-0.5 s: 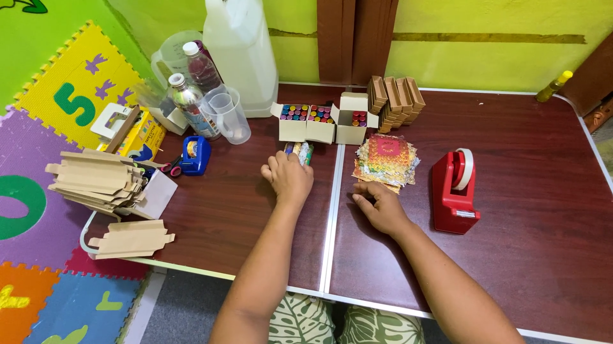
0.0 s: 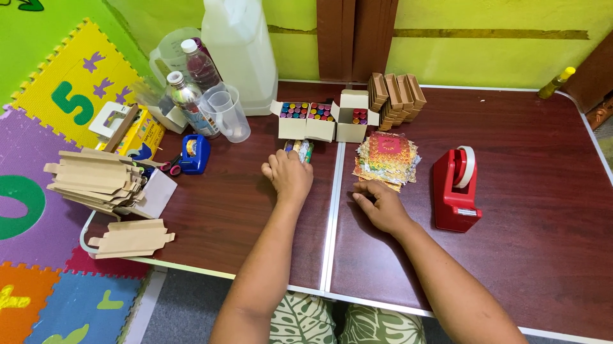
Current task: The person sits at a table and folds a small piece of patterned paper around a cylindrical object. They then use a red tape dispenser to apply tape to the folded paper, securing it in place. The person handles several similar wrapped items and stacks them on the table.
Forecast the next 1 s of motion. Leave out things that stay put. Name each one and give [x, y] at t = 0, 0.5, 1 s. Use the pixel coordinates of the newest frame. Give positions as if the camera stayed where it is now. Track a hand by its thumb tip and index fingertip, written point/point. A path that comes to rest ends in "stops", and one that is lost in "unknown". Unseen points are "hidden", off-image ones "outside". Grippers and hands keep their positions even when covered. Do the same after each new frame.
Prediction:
left hand: [304, 167]/[295, 162] [304, 166]/[297, 161] [314, 163]/[282, 142]

